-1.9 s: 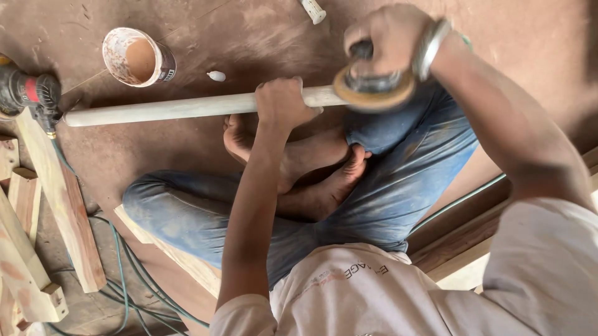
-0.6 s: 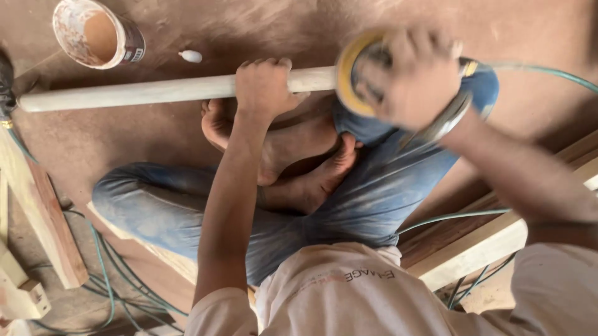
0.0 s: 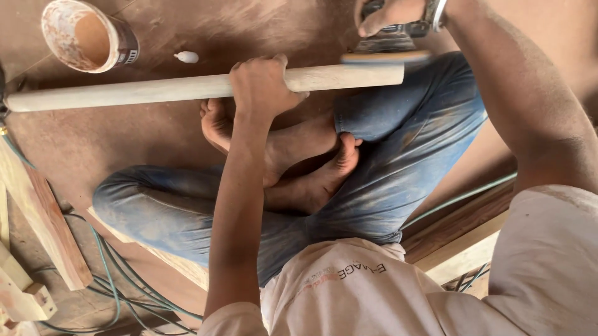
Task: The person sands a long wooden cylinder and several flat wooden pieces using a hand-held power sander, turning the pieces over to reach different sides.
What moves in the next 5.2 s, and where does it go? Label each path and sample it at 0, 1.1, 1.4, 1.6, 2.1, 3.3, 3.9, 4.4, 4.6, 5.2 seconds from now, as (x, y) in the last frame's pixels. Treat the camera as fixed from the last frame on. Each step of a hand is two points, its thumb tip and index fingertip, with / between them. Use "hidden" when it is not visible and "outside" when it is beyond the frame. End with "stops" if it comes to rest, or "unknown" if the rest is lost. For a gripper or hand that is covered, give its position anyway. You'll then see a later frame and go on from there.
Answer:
long pale wooden piece with rounded edge: (207, 88) (198, 97) (206, 94) (205, 96) (208, 95) (183, 72) (167, 83) (163, 79) (130, 62) (130, 62)
orbital power sander with yellow pad: (385, 39) (361, 58) (372, 51) (387, 57) (369, 89) (385, 20) (357, 58) (365, 105) (365, 114) (396, 127)
left hand: (301, 91)/(281, 71) (302, 93)/(282, 79) (303, 94)/(284, 81) (302, 97)/(285, 79) (297, 91)/(276, 82) (297, 76)/(275, 65) (297, 76)/(273, 50) (292, 63)/(280, 27) (319, 80)/(308, 51) (292, 75)/(264, 83)
right hand: (362, 34)/(359, 28) (339, 44)/(342, 33) (349, 50)/(347, 46) (366, 50)/(365, 42) (366, 109)/(358, 97) (360, 18)/(359, 11) (358, 81)/(327, 55) (367, 129)/(372, 79) (369, 132)/(377, 84) (387, 153)/(424, 99)

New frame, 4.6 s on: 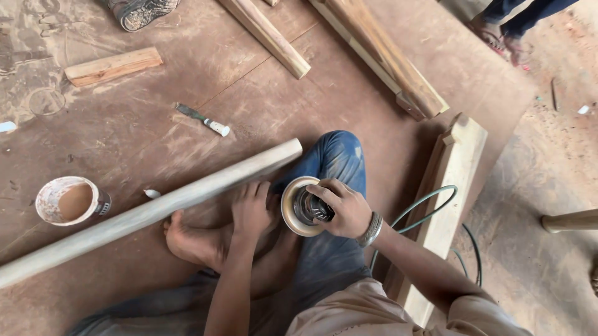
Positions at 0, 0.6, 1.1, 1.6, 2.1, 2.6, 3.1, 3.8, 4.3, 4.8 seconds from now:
long pale wooden piece with rounded edge: (149, 213) (149, 213) (149, 213) (149, 213) (149, 213) (149, 213) (149, 213) (212, 182) (224, 181) (212, 197)
orbital power sander with yellow pad: (309, 206) (325, 206) (321, 220) (306, 230) (285, 238) (246, 229) (260, 219) (297, 239) (299, 235) (295, 250)
left hand: (276, 194)/(265, 177) (255, 195)/(237, 206) (271, 244)/(250, 251) (282, 246)/(258, 248) (275, 242)/(269, 229) (272, 222)/(274, 215) (274, 208)/(281, 202) (294, 165)/(277, 154) (328, 162)/(338, 139) (278, 190)/(286, 166)
right hand: (318, 219)/(309, 185) (329, 226)/(330, 186) (327, 237)/(323, 194) (310, 249)/(296, 211) (290, 257)/(274, 218) (256, 249)/(234, 227) (272, 237)/(263, 208) (306, 255)/(284, 236) (306, 250)/(287, 235) (313, 261)/(288, 243)

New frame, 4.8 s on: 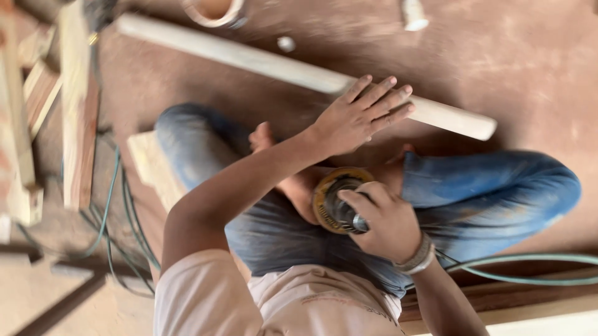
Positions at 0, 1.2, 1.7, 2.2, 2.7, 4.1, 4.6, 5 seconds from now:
long pale wooden piece with rounded edge: (308, 77) (314, 92) (305, 82) (337, 105) (365, 124) (250, 123) (357, 135) (495, 110)
orbital power sander with yellow pad: (344, 203) (341, 212) (335, 214) (330, 215) (346, 234) (354, 245) (352, 244) (350, 225)
left hand: (379, 123)/(413, 107) (178, 80)/(158, 51) (219, 70)/(213, 38) (253, 103)/(247, 77) (363, 96)/(352, 117) (374, 155)/(321, 110) (424, 140)/(411, 112) (463, 81)/(458, 87)
right hand: (351, 226)/(343, 194) (346, 230)/(344, 191) (340, 228)/(340, 191) (336, 229)/(335, 195) (350, 242)/(348, 210) (362, 254)/(360, 225) (355, 247)/(360, 221) (359, 233)/(368, 199)

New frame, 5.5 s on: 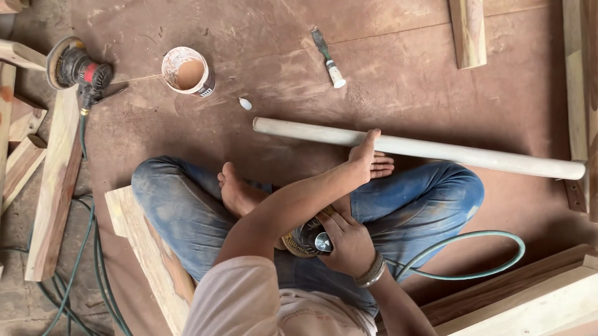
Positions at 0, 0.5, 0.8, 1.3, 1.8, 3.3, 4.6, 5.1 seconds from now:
long pale wooden piece with rounded edge: (418, 148) (398, 148) (385, 154) (379, 153) (373, 155) (425, 179) (425, 176) (431, 176)
orbital power sander with yellow pad: (310, 237) (316, 228) (313, 232) (356, 128) (334, 128) (310, 133) (296, 141) (324, 117)
left hand: (379, 129)/(383, 153) (310, 151)/(304, 137) (278, 140)/(277, 115) (289, 143)/(283, 129) (280, 132)/(288, 135) (409, 173)/(403, 174) (411, 167)/(408, 168) (395, 167)/(395, 163)
right hand: (319, 245)/(319, 212) (324, 244)/(320, 212) (326, 245)/(322, 215) (362, 136)/(363, 102) (336, 130)/(328, 108) (307, 137)/(305, 121) (295, 146)/(290, 132) (323, 128)/(320, 105)

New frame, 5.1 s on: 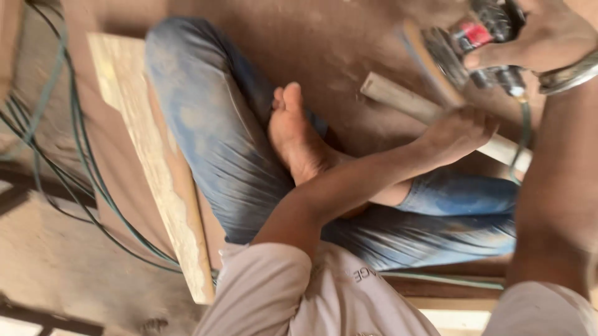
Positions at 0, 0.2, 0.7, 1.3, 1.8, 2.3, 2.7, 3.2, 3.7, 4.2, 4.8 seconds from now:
long pale wooden piece with rounded edge: (505, 150) (498, 151) (503, 151) (506, 152) (524, 146) (569, 133) (565, 150) (568, 128) stops
orbital power sander with yellow pad: (462, 47) (439, 69) (417, 78) (406, 81) (412, 77) (429, 23) outside (577, 149) (574, 124) (589, 106) (572, 98)
left hand: (478, 132)/(480, 125) (473, 132)/(471, 125) (479, 130)/(476, 114) (481, 133)/(480, 117) (500, 127)/(495, 122) (502, 118)/(508, 107) (486, 107)/(494, 99) (483, 99)/(475, 111) (509, 127)/(496, 129) (557, 154)/(543, 152) (546, 135)/(539, 140)
right hand: (455, 67)/(461, 18) (450, 82)/(435, 34) (420, 89)/(410, 55) (409, 88)/(404, 60) (426, 89)/(413, 40) (425, 54)/outside (528, 151)/outside (526, 154)/outside (542, 153)/outside (584, 129)/outside (569, 121)/(577, 72)

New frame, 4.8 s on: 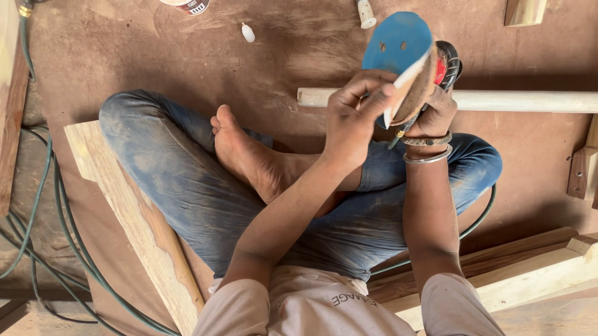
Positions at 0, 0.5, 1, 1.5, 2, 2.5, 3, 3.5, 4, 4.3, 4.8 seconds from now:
long pale wooden piece with rounded edge: (472, 101) (472, 101) (472, 101) (472, 101) (472, 101) (433, 110) (432, 114) (468, 115) (482, 104) (478, 94) (474, 98)
orbital power sander with yellow pad: (428, 71) (413, 70) (409, 68) (399, 74) (391, 83) (442, 69) (365, 63) (372, 43) (351, 47) (341, 49) (334, 59)
left hand: (390, 90)/(393, 97) (377, 84)/(376, 83) (371, 82)/(357, 89) (368, 77)/(352, 67) (312, 85)/(303, 71) (366, 133)/(370, 116) (403, 111)/(403, 104) (411, 100)/(411, 80) (429, 98)/(435, 77) (443, 92)/(446, 77) (438, 90)/(442, 80)
right hand: (430, 86)/(426, 55) (407, 88)/(444, 44) (384, 97)/(454, 63) (377, 100)/(448, 64) (373, 102)/(428, 65) (428, 91)/(492, 68) (376, 71)/(382, 49) (388, 59)/(393, 19) (367, 59)/(366, 18) (354, 66)/(343, 25) (351, 74)/(326, 50)

